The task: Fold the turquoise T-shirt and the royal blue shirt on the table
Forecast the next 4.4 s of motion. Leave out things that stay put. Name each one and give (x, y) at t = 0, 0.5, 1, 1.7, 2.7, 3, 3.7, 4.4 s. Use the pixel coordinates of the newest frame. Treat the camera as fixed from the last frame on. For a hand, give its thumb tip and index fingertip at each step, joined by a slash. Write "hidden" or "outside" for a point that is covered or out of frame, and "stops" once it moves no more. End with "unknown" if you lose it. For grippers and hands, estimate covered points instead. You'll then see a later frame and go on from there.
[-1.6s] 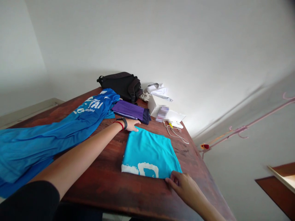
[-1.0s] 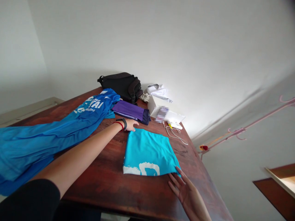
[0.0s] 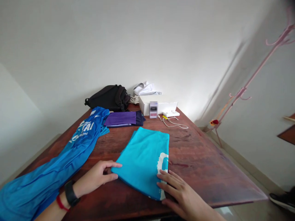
turquoise T-shirt: (145, 160) (146, 158) (145, 157) (142, 154) (144, 153) (144, 156) (157, 176) (156, 167)
left hand: (118, 175)/(122, 166) (121, 163)/(123, 163) (119, 152)/(120, 153) (113, 159)/(117, 148) (146, 183)/(150, 188) (130, 184)/(143, 177) (124, 186)/(128, 182) (138, 148)/(136, 139)
right hand: (166, 203)/(155, 185) (167, 193)/(155, 187) (157, 191)/(150, 178) (153, 178)/(150, 178) (151, 189)/(149, 180) (161, 192)/(148, 186) (188, 187)/(184, 193) (174, 152)/(174, 148)

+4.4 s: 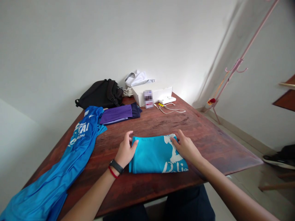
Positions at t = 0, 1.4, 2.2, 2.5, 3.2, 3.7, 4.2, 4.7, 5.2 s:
turquoise T-shirt: (157, 155) (158, 155) (162, 155) (162, 156) (158, 158) (149, 158) (152, 162) stops
left hand: (137, 140)/(134, 132) (159, 167)/(155, 144) (158, 165)/(154, 143) (156, 161)/(153, 146) (145, 149)/(146, 141) (141, 147)/(142, 138) (142, 150)/(145, 141) (142, 150)/(146, 142) (141, 148)/(142, 136)
right hand: (173, 138)/(173, 134) (160, 150)/(159, 136) (156, 143)/(156, 136) (151, 144)/(155, 139) (152, 144)/(159, 143) (148, 145)/(151, 144) (146, 139)/(151, 142) (147, 140)/(150, 142) (149, 144)/(148, 141)

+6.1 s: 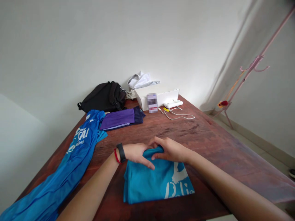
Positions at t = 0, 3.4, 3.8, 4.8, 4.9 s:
turquoise T-shirt: (156, 177) (120, 117) (122, 118) (120, 118) (120, 119)
left hand: (155, 169)/(159, 153) (109, 114)/(109, 114) (119, 115)/(118, 112) (116, 116)/(114, 114) (115, 116)/(113, 114)
right hand: (153, 160)/(149, 146) (130, 116)/(131, 113) (129, 118)/(130, 114) (120, 116)/(125, 111) (120, 116)/(125, 110)

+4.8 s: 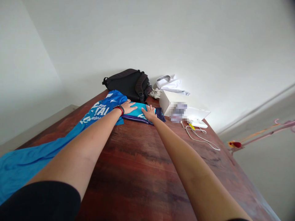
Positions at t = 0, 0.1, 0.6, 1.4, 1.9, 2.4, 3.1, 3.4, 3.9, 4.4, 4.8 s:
left hand: (137, 107)/(134, 103) (136, 106)/(133, 102) (134, 106)/(132, 102) (134, 106)/(132, 102) (133, 106)/(132, 102) (160, 138)/(169, 125) (164, 150)/(176, 141) (165, 148)/(175, 141) (175, 192)/(194, 168) (181, 194)/(188, 171) (179, 193)/(186, 172)

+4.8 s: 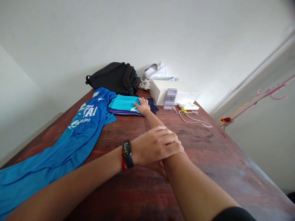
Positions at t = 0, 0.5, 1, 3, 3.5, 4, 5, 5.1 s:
royal blue shirt with white lettering: (74, 135) (74, 135) (74, 135) (97, 128) (218, 193) (197, 192) (196, 178) (196, 178)
left hand: (177, 174)/(181, 153) (177, 175)/(183, 153) (196, 209)/(217, 196) (87, 98)/(82, 103) outside (214, 204)/(211, 184) (179, 156)/(180, 148) (179, 156)/(180, 148)

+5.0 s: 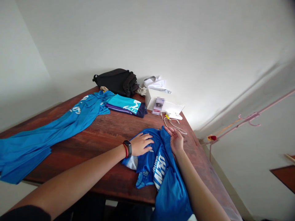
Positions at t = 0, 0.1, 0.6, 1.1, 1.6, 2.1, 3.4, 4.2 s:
royal blue shirt with white lettering: (161, 169) (161, 169) (162, 171) (162, 171) (161, 175) (161, 175) (157, 174) (158, 177)
left hand: (152, 148)/(154, 144) (152, 149)/(154, 144) (152, 148)/(154, 144) (152, 149)/(155, 145) (155, 139)/(157, 142) (156, 139)/(158, 142) (152, 127)/(163, 131) (160, 158)/(163, 158)
right hand: (174, 129)/(170, 129) (172, 129)/(169, 130) (167, 131)/(163, 129) (162, 133)/(157, 131) (168, 135)/(159, 130) (167, 140)/(155, 141) (162, 136)/(153, 132) (154, 139)/(150, 137)

